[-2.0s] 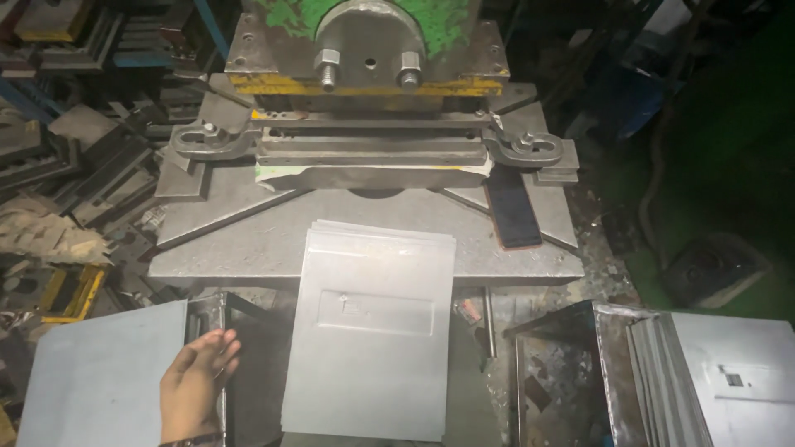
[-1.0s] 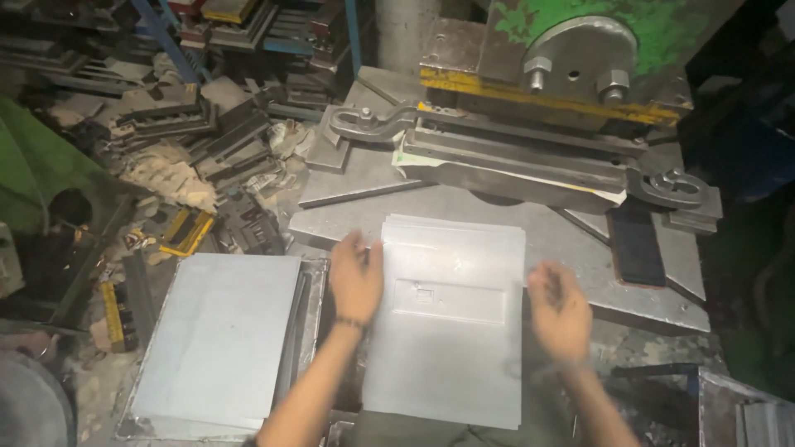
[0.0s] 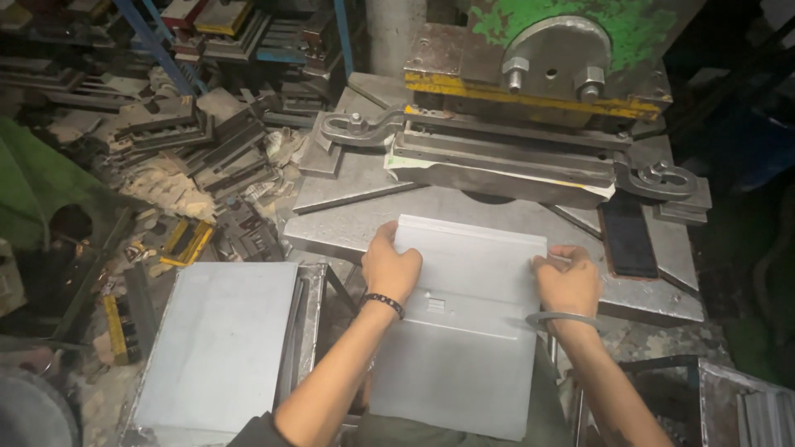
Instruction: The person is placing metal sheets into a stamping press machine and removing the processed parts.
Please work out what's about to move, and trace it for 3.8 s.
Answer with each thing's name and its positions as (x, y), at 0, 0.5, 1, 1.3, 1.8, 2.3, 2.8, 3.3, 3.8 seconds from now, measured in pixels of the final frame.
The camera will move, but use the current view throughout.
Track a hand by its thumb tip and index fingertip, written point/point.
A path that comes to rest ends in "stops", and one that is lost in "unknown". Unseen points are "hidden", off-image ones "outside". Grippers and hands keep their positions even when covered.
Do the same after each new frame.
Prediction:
stack of stamped metal sheets: (462, 323) (467, 326) (477, 334) (500, 393) (522, 292) (511, 267) (525, 309) outside outside
left hand: (408, 251)/(391, 222) (423, 261)/(395, 223) (418, 295)/(379, 237) (415, 376)/(406, 336) (410, 282)/(417, 263) (426, 271)/(386, 207) (467, 291)/(450, 290) outside (547, 323)/(557, 320)
right hand: (536, 261)/(554, 252) (541, 266)/(566, 259) (571, 316)/(606, 293) (555, 417)/(567, 387) (572, 310)/(585, 293) (561, 288)/(571, 268) (609, 321)/(600, 318) unknown

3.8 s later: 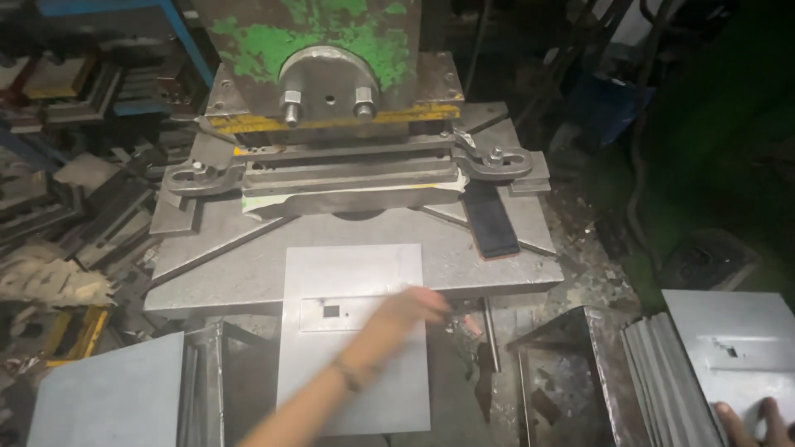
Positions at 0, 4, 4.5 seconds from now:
grey metal sheet: (109, 400) (33, 428) (345, 251)
left hand: (426, 322)/(434, 317) outside (321, 336)/(331, 327)

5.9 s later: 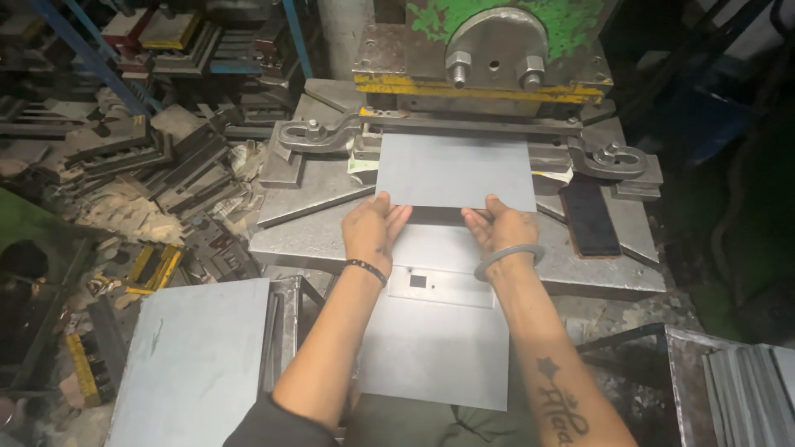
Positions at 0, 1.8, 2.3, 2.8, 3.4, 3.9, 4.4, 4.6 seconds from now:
grey metal sheet: (455, 170) (428, 257) (430, 337) stops
grey metal sheet: (193, 365) (181, 380) (150, 408) (347, 248) (457, 185) (439, 171) (443, 172) (452, 171)
left hand: (383, 196)/(392, 196) (188, 416)/(130, 437) outside (289, 332)/(304, 313) (411, 217)/(412, 222) (391, 206)/(399, 205) (392, 205)/(401, 203) (399, 204)/(406, 204)
right hand: (490, 196)/(487, 202) (471, 348)/(457, 350) (461, 396)/(452, 420) (426, 408)/(419, 382) (490, 217)/(488, 214) (470, 194)/(469, 192) (473, 193)/(472, 196) (468, 192)/(461, 198)

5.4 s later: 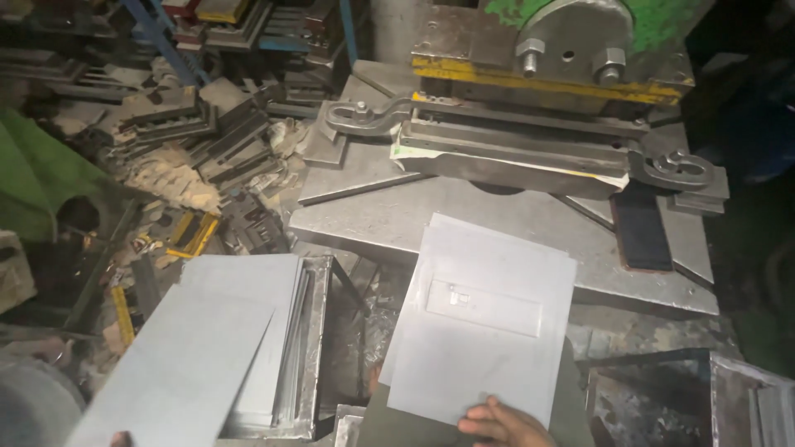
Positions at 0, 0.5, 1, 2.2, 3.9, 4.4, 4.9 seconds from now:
grey metal sheet: (274, 278) (305, 239) (546, 210) (534, 163) (496, 361) stops
grey metal sheet: (248, 279) (248, 279) (248, 279) (248, 279) hidden (147, 276) (484, 244)
right hand: (492, 401)/(476, 417) (467, 395)/(453, 393) (552, 269)/(547, 269) (534, 196)/(532, 204) (497, 392)/(483, 405) (492, 390)/(480, 406) (498, 379)/(489, 355)

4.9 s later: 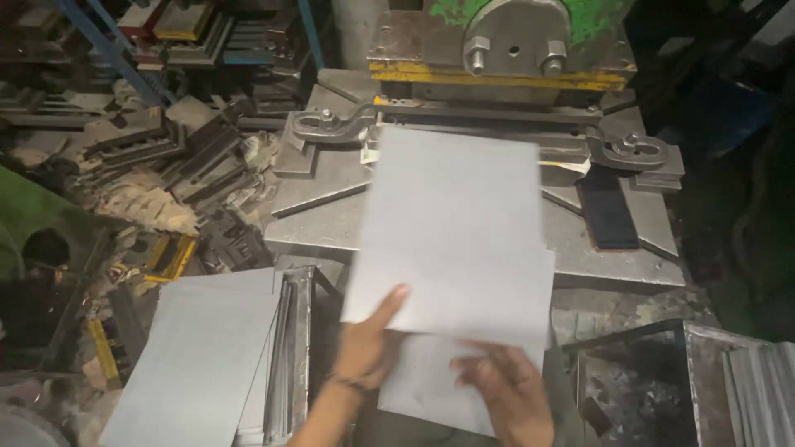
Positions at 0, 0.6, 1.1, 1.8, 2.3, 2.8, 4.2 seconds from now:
grey metal sheet: (453, 236) (485, 162) (469, 160) (473, 160) (459, 322) (465, 329) (465, 329)
grey metal sheet: (193, 366) (193, 366) (193, 366) (193, 366) (174, 337) (159, 313) (473, 157)
left hand: (396, 294)/(398, 277) (428, 194)/(439, 198) (412, 192)/(422, 195) (416, 193)/(423, 193) unknown
right hand: (476, 365)/(468, 344) (509, 191)/(503, 195) (492, 189)/(488, 193) (490, 178)/(484, 185) (491, 386)/(478, 406) (462, 376)/(451, 392) (497, 189)/(494, 191)

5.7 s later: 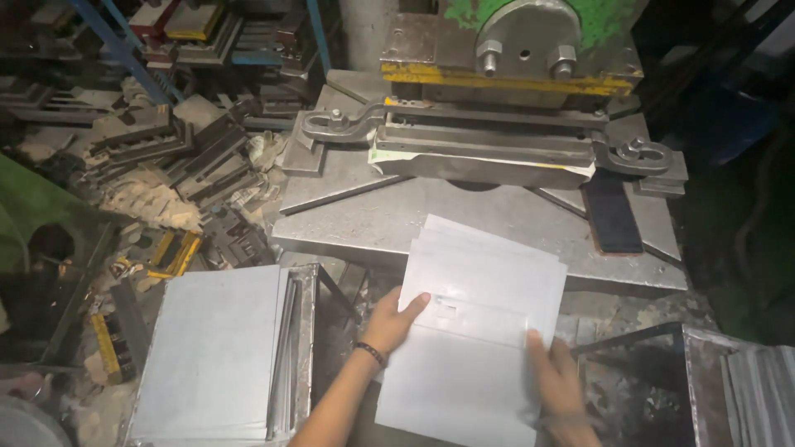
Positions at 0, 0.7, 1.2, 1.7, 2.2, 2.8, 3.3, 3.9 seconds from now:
grey metal sheet: (470, 341) (462, 303) (469, 303) stops
grey metal sheet: (209, 351) (209, 351) (202, 357) (156, 357) (476, 212) (493, 157) (483, 158) (480, 156)
left hand: (419, 294)/(419, 291) (414, 273)/(410, 271) (226, 399)/(170, 409) outside/(106, 435) (433, 277)/(435, 260) (428, 189)/(438, 191) (417, 188)/(427, 191) (415, 187)/(426, 189)
right hand: (536, 336)/(547, 335) (521, 290)/(517, 292) (542, 318)/(539, 316) (567, 316)/(563, 309) (521, 304)/(517, 306) (532, 190)/(525, 192) (521, 188)/(516, 193) (519, 188)/(516, 193)

